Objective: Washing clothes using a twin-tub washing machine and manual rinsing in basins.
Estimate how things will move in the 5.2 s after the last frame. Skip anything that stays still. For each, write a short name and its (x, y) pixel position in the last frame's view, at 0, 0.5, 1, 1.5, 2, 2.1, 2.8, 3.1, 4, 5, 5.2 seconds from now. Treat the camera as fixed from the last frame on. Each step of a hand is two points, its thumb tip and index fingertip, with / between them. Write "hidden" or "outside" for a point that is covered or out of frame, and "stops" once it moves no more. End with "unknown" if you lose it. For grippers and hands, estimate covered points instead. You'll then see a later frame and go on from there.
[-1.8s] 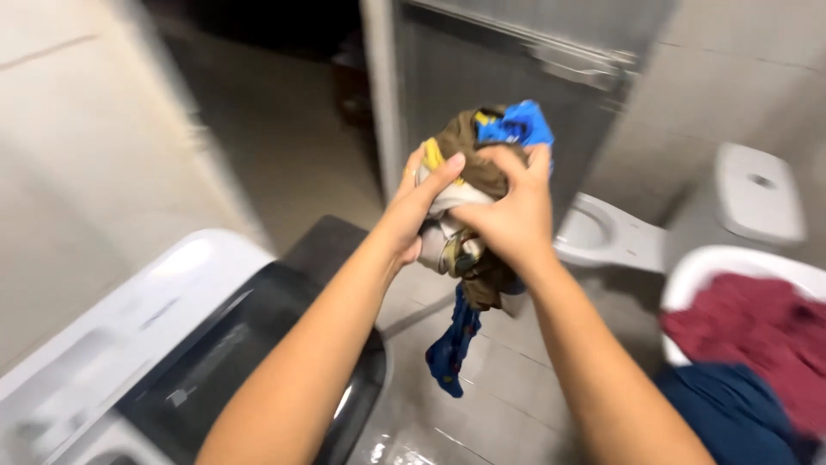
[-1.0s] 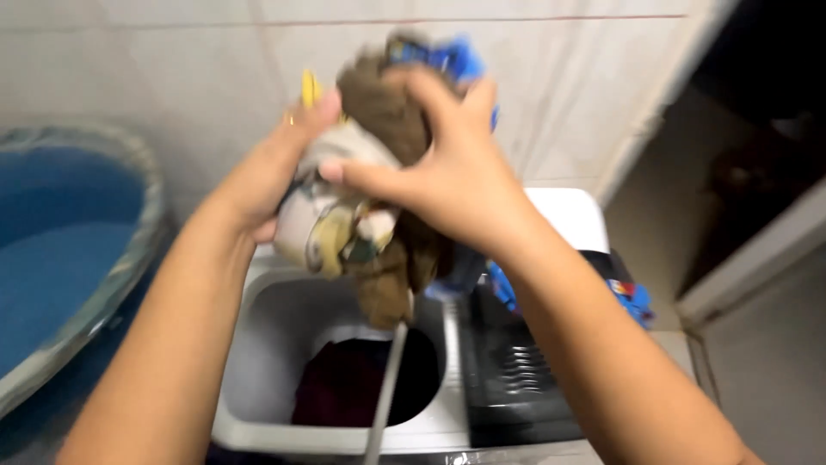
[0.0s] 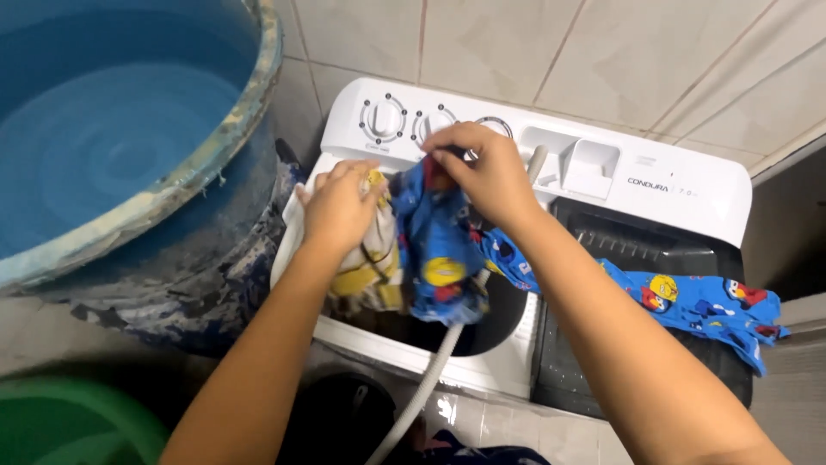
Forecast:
bundle of mixed brown and patterned clothes: (368, 258) (404, 285) (404, 285) (404, 285) hidden hidden hidden hidden hidden hidden hidden
blue cartoon-print garment: (497, 258) (604, 290) (474, 198) (420, 270) stops
dark teal-blue garment: hidden hidden hidden hidden hidden hidden outside hidden hidden (301, 129) (301, 129)
red knit garment: hidden hidden hidden hidden hidden hidden hidden hidden outside (405, 98) (390, 143)
left hand: (383, 191)/(375, 167) (528, 276)/(548, 237) (444, 160)/(440, 123) (566, 165)/(594, 120) outside outside outside unknown
right hand: (444, 158)/(433, 142) (637, 330)/(647, 288) (503, 165)/(522, 103) (590, 208)/(607, 128) outside unknown

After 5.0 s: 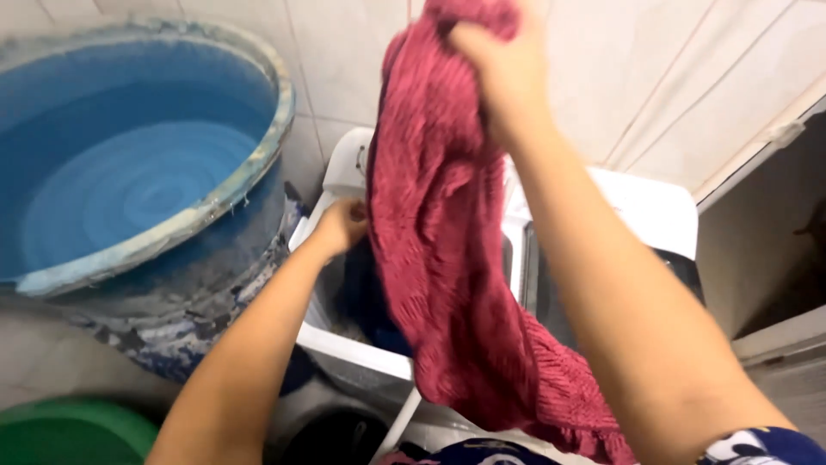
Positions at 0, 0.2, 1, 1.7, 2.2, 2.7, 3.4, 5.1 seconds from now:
red knit garment: (445, 245) (424, 269) (461, 267) (388, 258) (407, 321) stops
left hand: (377, 223)/(376, 211) (393, 258)/(403, 246) (383, 220)/(397, 217) (353, 217)/(362, 215) (386, 242)/(382, 235) (731, 256)/(777, 201) unknown
right hand: (459, 30)/(475, 0) (389, 114)/(401, 89) (500, 179)/(490, 168) (442, 178)/(436, 172) (468, 237)/(453, 210) (753, 285)/(777, 223) unknown

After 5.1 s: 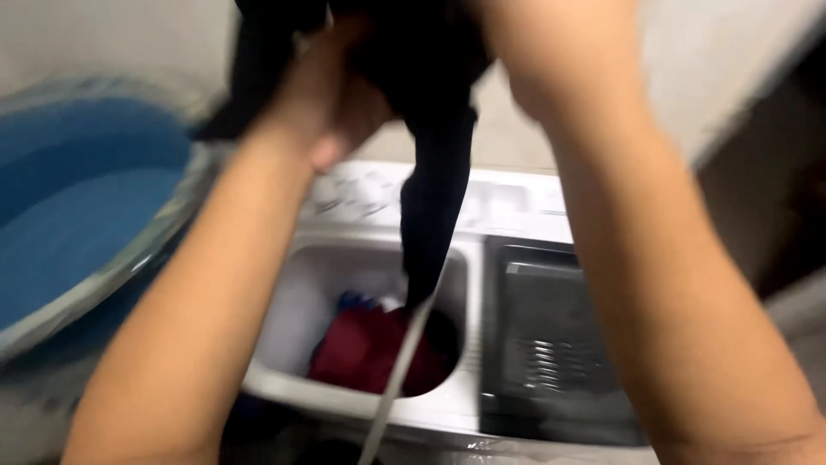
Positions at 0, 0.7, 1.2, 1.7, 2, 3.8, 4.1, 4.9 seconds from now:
black garment: (407, 90) (275, 344) stops
dark red water dipper: hidden outside outside outside outside hidden (231, 289) (284, 285)
left hand: (373, 43)/(414, 48) outside/(159, 462) outside outside outside unknown
right hand: (399, 3)/(417, 12) (230, 367)/(206, 356) outside outside outside (384, 241)/(381, 238) (427, 184)/(421, 182) (394, 225)/(395, 208)

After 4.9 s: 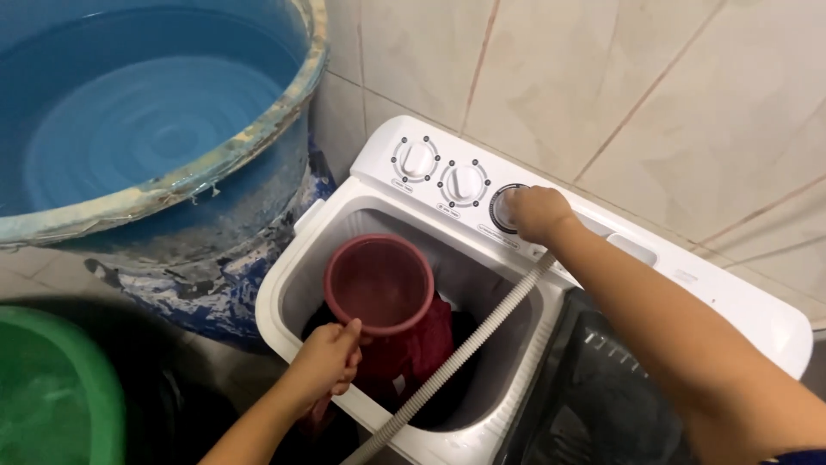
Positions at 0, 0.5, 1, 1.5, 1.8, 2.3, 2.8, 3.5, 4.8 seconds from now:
dark red water dipper: (378, 287) (374, 285) (342, 226) (312, 272) outside (78, 463) outside (128, 353) (174, 315)
left hand: (356, 319)/(367, 344) (351, 324)/(332, 336) (318, 301)/(317, 290) (294, 364)/(289, 350) outside outside outside (144, 398)/(161, 420) (201, 404)/(184, 408)
right hand: (511, 230)/(519, 210) (464, 260)/(461, 255) (425, 305)/(425, 302) (400, 286)/(407, 273) (279, 304)/(284, 297) (212, 357)/(199, 356) (130, 391)/(119, 381) (291, 293)/(294, 299) (350, 280)/(352, 274)

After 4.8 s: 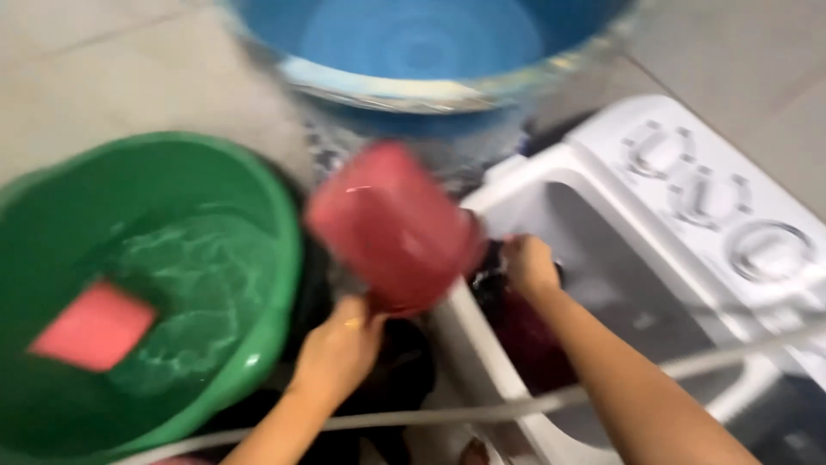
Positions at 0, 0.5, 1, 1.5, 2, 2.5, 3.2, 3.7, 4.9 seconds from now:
dark red water dipper: (394, 229) (197, 284) (221, 280) (204, 233) (403, 236) (521, 225) (593, 232) (192, 271) (231, 270)
left hand: (377, 317)/(360, 312) (215, 322)/(213, 325) (241, 300)/(235, 307) (195, 279)/(209, 295) (371, 283)/(375, 315) (525, 284)/(500, 282) (534, 312)/(530, 303) (255, 339)/(232, 343) (226, 303)/(233, 315)
right hand: (507, 261)/(507, 256) (438, 242)/(462, 252) (442, 244)/(465, 257) (406, 240)/(409, 216) (473, 242)/(468, 263) (548, 275)/(542, 279) (538, 270)/(535, 245) (438, 237)/(453, 250) (272, 274)/(257, 257)

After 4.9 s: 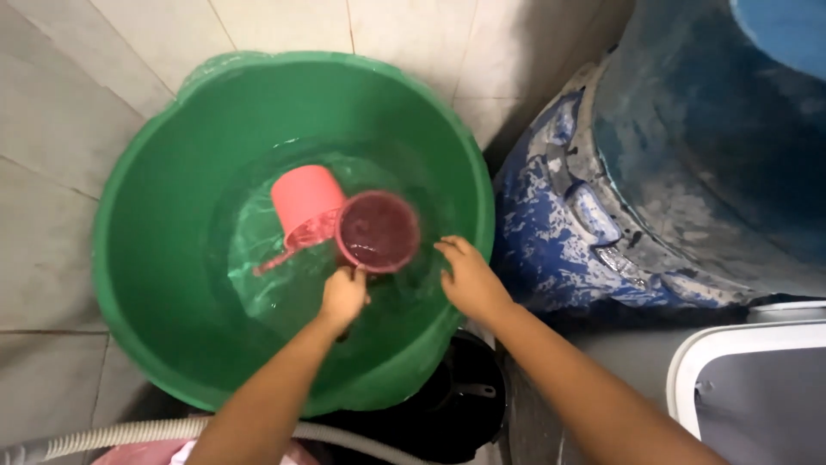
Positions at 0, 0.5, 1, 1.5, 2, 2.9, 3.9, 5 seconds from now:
dark red water dipper: (378, 232) (466, 235) outside outside outside (233, 280) (500, 213) outside
left hand: (361, 266)/(359, 279) (427, 298)/(429, 329) outside outside outside (252, 320)/(242, 320) (449, 287)/(440, 330) outside
right hand: (445, 273)/(435, 245) (508, 258)/(500, 249) (704, 398)/(706, 378) (704, 404)/(686, 386) (767, 411)/(782, 375) (397, 303)/(389, 292) (572, 195)/(576, 203) (707, 427)/(696, 406)

